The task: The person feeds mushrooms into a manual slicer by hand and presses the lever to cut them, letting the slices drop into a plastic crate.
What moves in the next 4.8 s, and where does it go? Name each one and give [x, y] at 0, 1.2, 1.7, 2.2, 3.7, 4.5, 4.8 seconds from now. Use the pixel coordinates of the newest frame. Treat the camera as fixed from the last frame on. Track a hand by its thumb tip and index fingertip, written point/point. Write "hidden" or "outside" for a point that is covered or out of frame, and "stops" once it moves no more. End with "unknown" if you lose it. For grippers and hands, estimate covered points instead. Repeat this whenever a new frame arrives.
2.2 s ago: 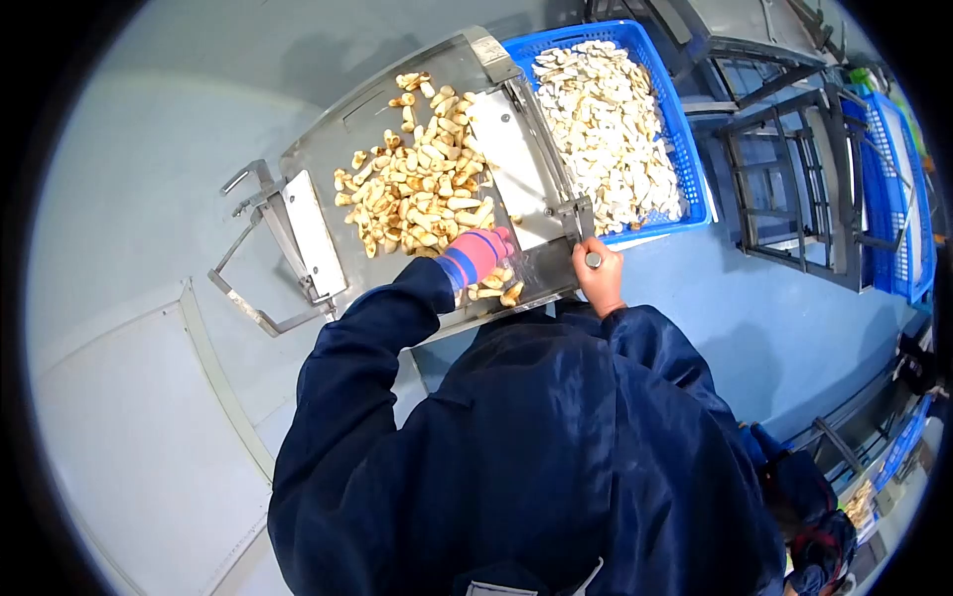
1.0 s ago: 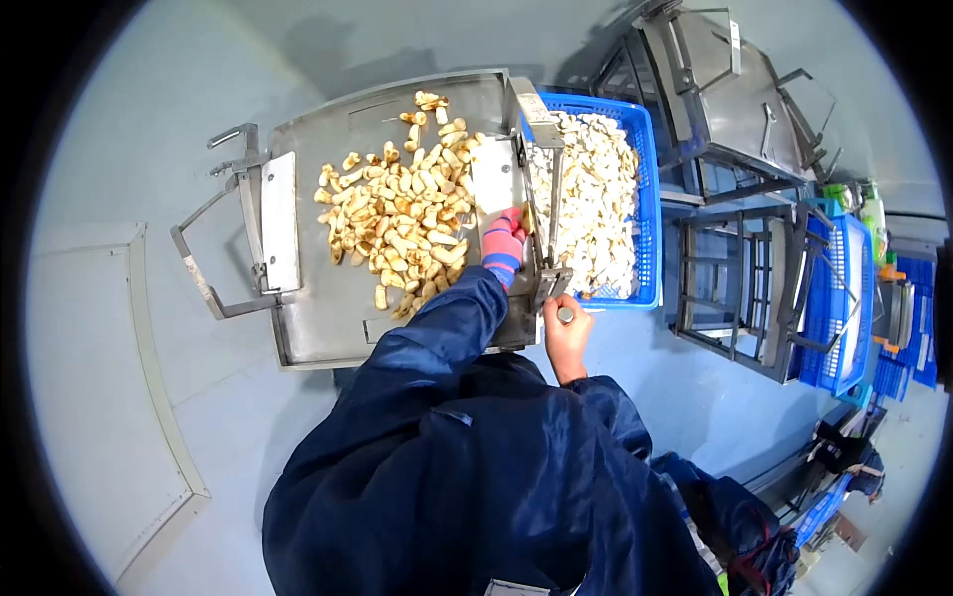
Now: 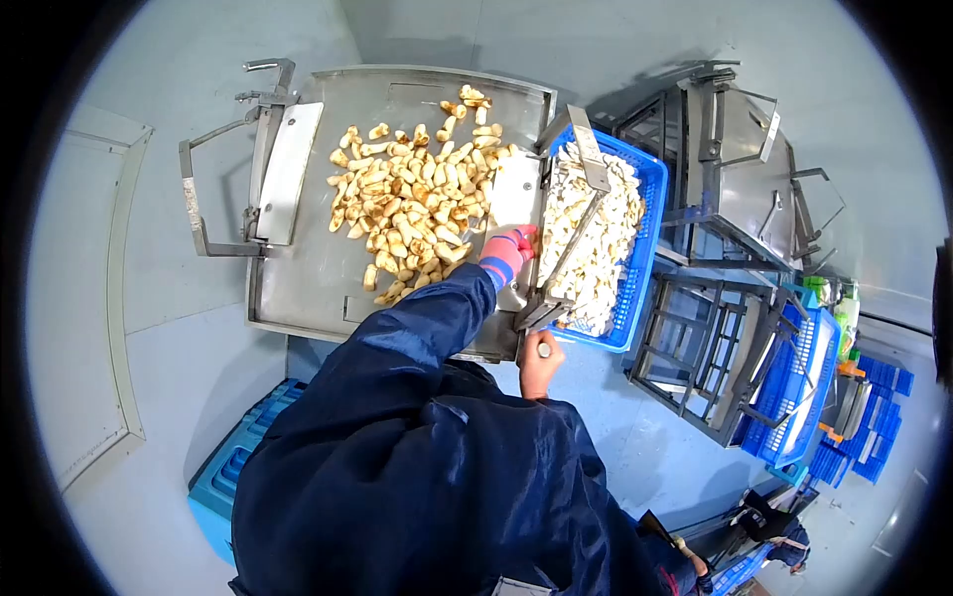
small tan mushroom: hidden hidden hidden hidden hidden [491, 218] [532, 236]
left hand: [528, 251]/[534, 229] [474, 223]/[476, 203] [529, 250]/[528, 236] [532, 254]/[530, 232] [527, 251]/[533, 235] [489, 225]/[494, 200] [527, 243]/[532, 224]

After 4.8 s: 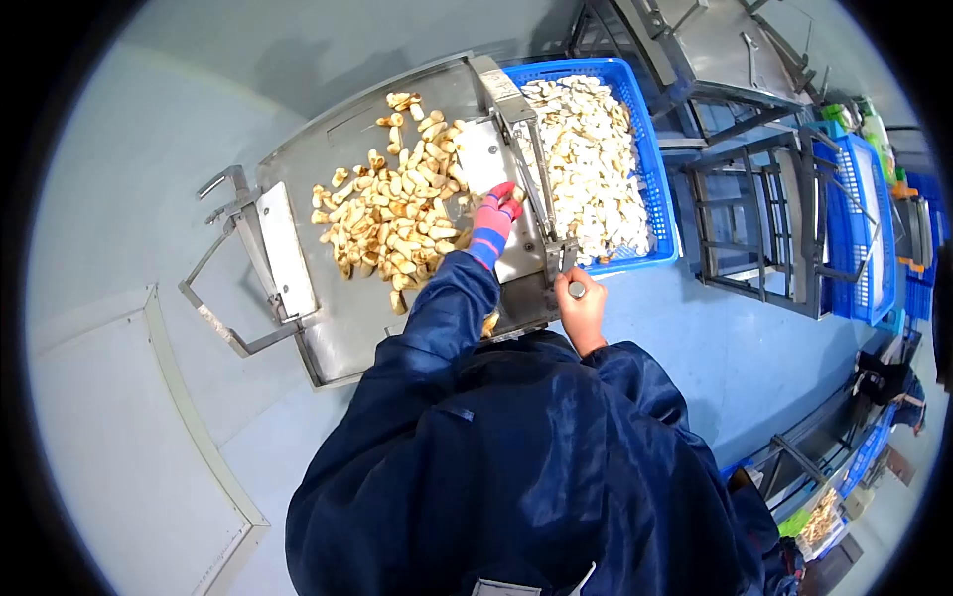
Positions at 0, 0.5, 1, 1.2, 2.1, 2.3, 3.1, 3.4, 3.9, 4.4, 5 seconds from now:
left hand: [515, 202]/[512, 182] [525, 212]/[516, 196] [524, 211]/[521, 194] [523, 211]/[522, 195] [526, 211]/[521, 203] [526, 210]/[522, 204] [474, 235]/[469, 224] [513, 198]/[511, 181] [524, 213]/[514, 188] [526, 212]/[517, 189] [528, 213]/[524, 190]

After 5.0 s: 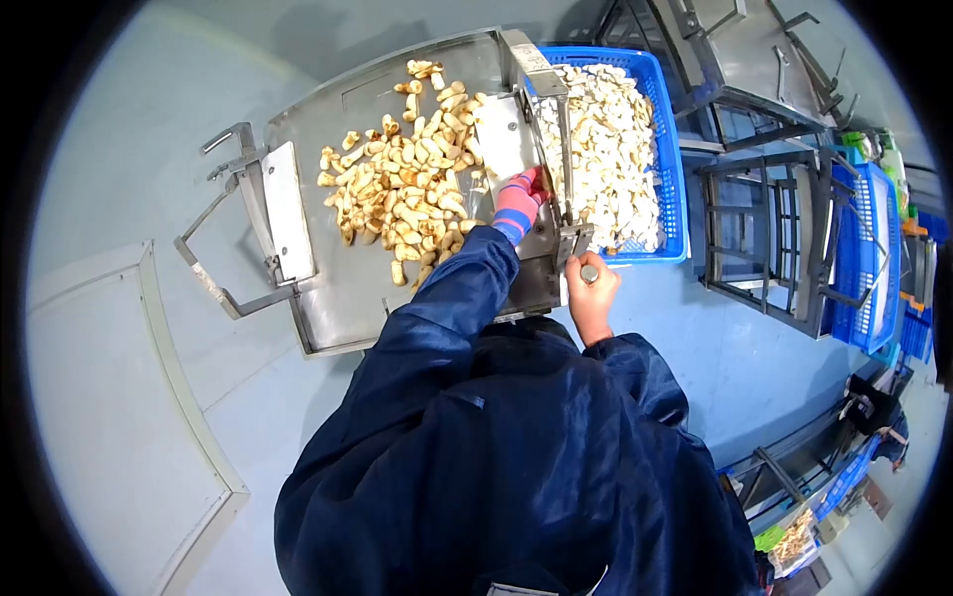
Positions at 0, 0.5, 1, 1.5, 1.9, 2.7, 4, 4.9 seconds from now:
small tan mushroom: hidden hidden hidden hidden hidden hidden [473, 224] [538, 175]
left hand: [542, 194]/[540, 170] [536, 190]/[536, 170] [444, 170]/[443, 156] [537, 184]/[530, 167] [536, 193]/[531, 170] [540, 194]/[538, 169] [487, 258]/[481, 235] [539, 187]/[536, 166]

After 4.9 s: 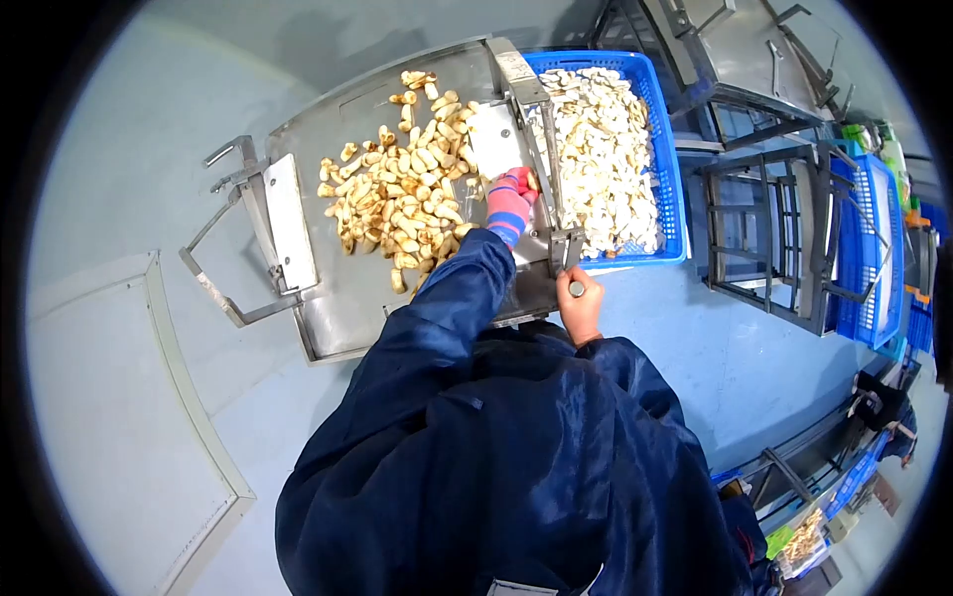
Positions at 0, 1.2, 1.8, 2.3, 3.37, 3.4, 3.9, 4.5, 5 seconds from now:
small tan mushroom: hidden hidden hidden [516, 188] [531, 187] [532, 189] stops
left hand: [533, 193]/[530, 172] [533, 186]/[531, 181] [455, 189]/[451, 171] [485, 204]/[487, 181] [526, 199]/[519, 178] [526, 201]/[522, 180] [529, 205]/[523, 183] [534, 203]/[528, 181] [534, 203]/[531, 181]

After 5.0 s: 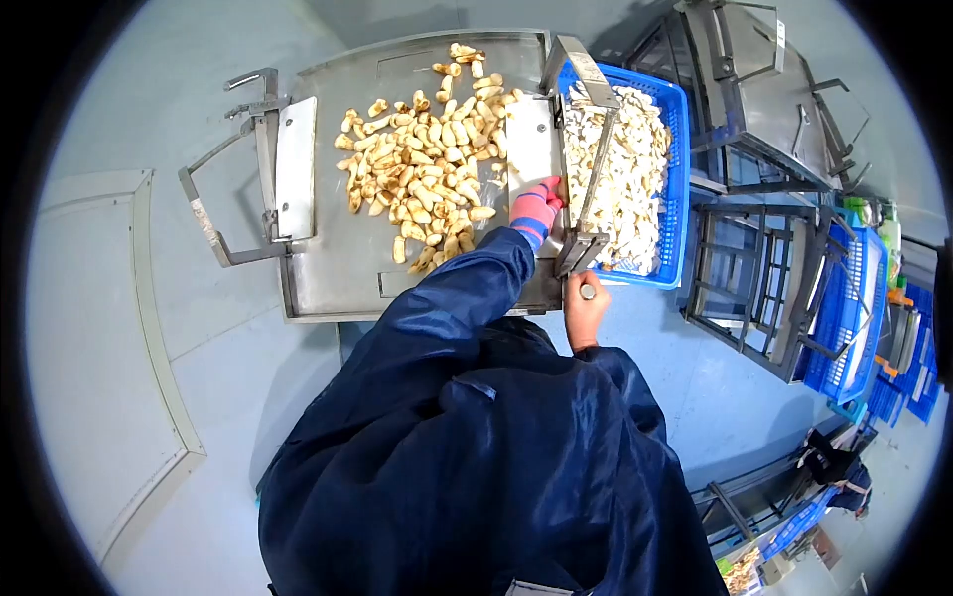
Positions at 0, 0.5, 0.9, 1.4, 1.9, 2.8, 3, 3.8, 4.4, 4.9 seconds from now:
left hand: [555, 202]/[556, 180] [563, 194]/[557, 178] [499, 144]/[502, 126] [550, 200]/[551, 178] [557, 188]/[554, 174] [560, 189]/[560, 179] [559, 191]/[559, 180] [535, 161]/[532, 143] [558, 206]/[552, 194] [554, 200]/[556, 177]

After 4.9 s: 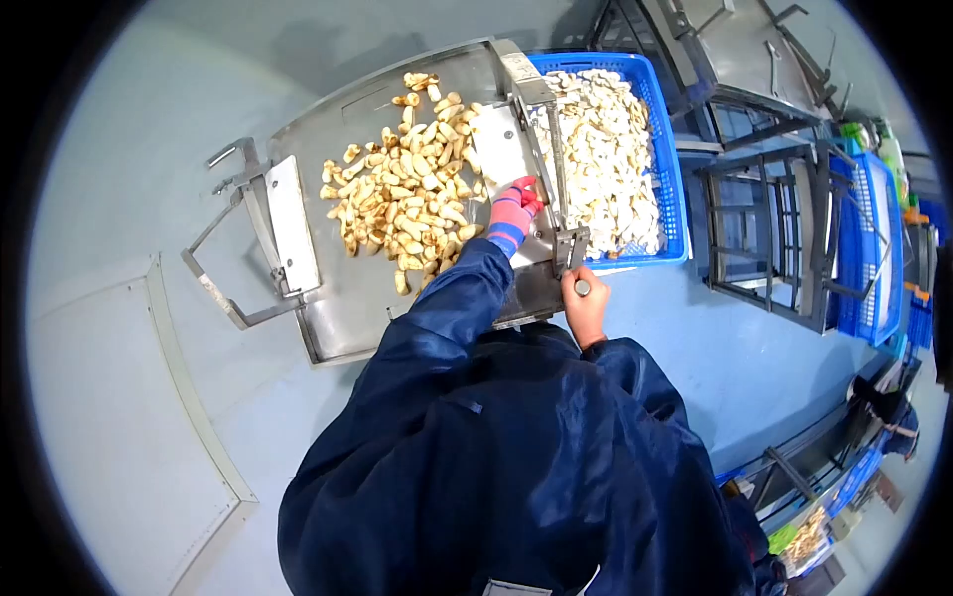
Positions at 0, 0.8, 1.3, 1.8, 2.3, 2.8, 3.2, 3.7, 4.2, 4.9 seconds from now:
heap of white mushroom slices: [602, 161] [602, 161] [602, 161] [602, 161] [596, 137] [592, 130] [595, 133] [599, 158] stops
left hand: [536, 202]/[533, 179] [536, 203]/[536, 182] [532, 161]/[528, 145] [525, 172]/[524, 150] [525, 171]/[523, 147] [526, 169]/[523, 144] [526, 170]/[521, 147] [503, 181]/[503, 162] [483, 319]/[497, 302] [531, 189]/[529, 185]
right hand: [567, 270]/[573, 281] [566, 269]/[571, 282] [565, 274]/[572, 284] [636, 242]/[621, 238] [561, 177]/[549, 161] [580, 115]/[581, 100] [634, 197]/[638, 174] [656, 227]/[651, 231] [622, 279]/[620, 254] [566, 269]/[569, 276]

